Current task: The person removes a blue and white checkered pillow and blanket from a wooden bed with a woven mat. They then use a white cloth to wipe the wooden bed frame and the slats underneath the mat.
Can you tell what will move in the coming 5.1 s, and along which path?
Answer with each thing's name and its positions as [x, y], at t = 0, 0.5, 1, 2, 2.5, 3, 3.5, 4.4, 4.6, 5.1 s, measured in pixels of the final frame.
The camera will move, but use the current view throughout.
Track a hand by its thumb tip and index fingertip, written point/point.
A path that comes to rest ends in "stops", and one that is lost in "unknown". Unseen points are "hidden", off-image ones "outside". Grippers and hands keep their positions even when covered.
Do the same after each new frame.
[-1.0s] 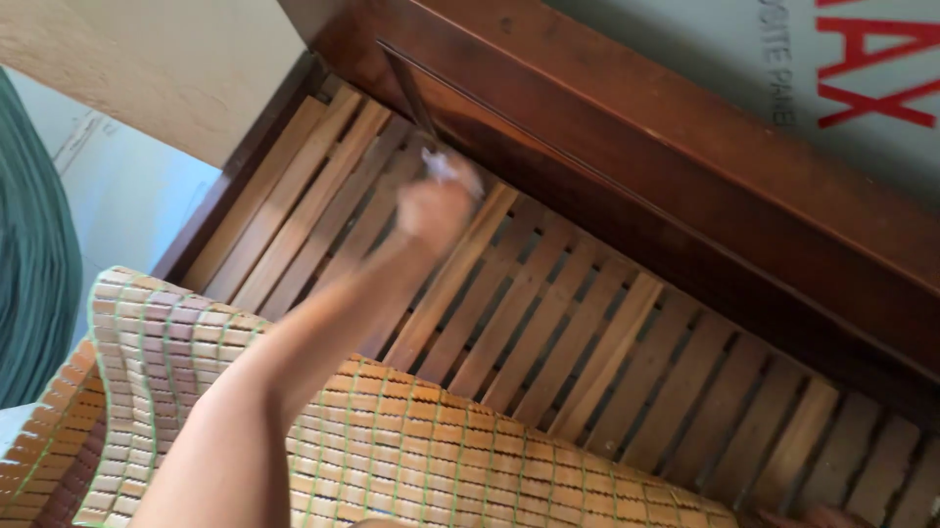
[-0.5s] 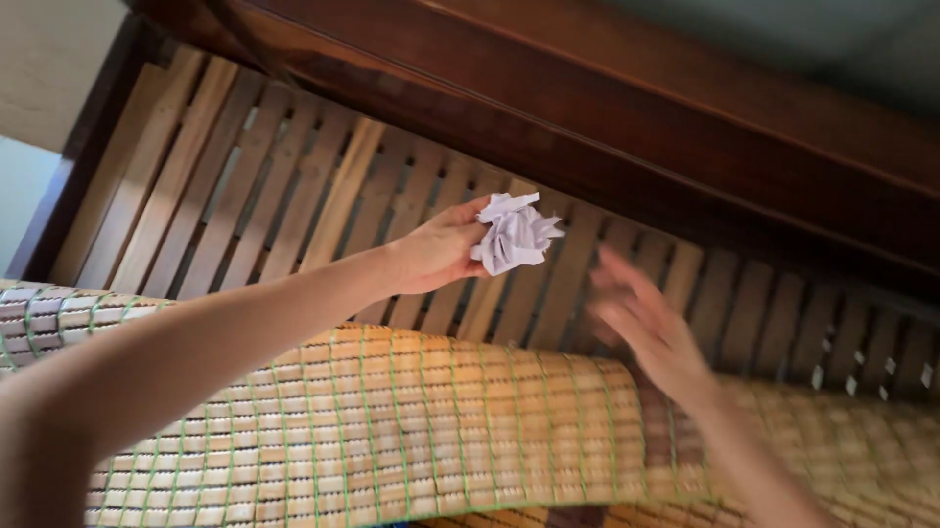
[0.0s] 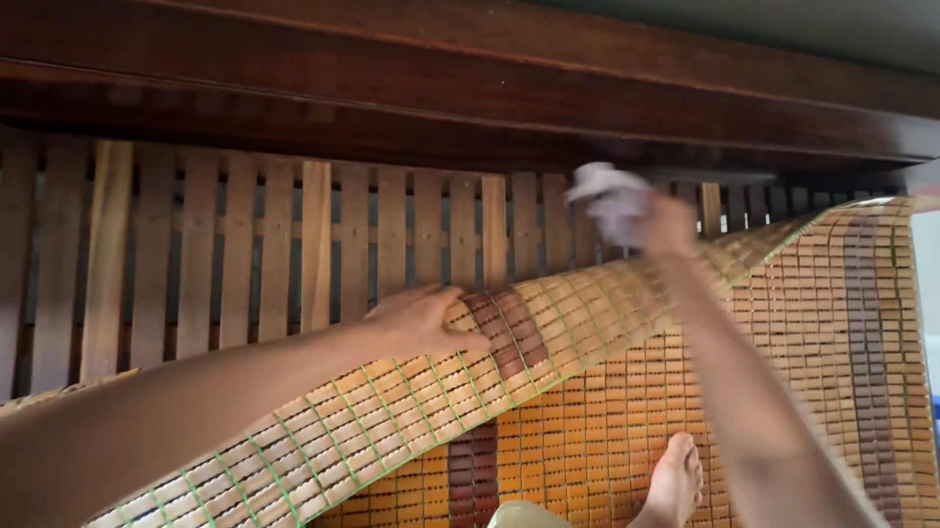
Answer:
white cloth: [614, 202] [481, 255] [626, 117] [455, 216] [651, 220] [641, 195] [425, 277] [600, 188] [519, 183] [169, 143]
woven bamboo mat: [543, 389] [565, 379] [538, 341] [534, 344] [531, 331] [522, 347] [559, 372] [374, 420] [295, 433] outside
left hand: [482, 344]/[459, 300] [460, 446]/[479, 396] [446, 399]/[474, 340] [470, 391]/[479, 370] [434, 394]/[472, 358] [444, 427]/[479, 376] [451, 438]/[485, 402] [333, 451]/[372, 372] [160, 448]/[206, 363] outside
right hand: [626, 223]/[630, 214] [516, 280]/[506, 264] [611, 163]/[626, 132] [505, 224]/[491, 217] [569, 292]/[549, 270] [647, 179]/[650, 177] [461, 274]/[449, 268] [607, 225]/[606, 217] [530, 213]/[534, 202] [210, 179]/[206, 175]

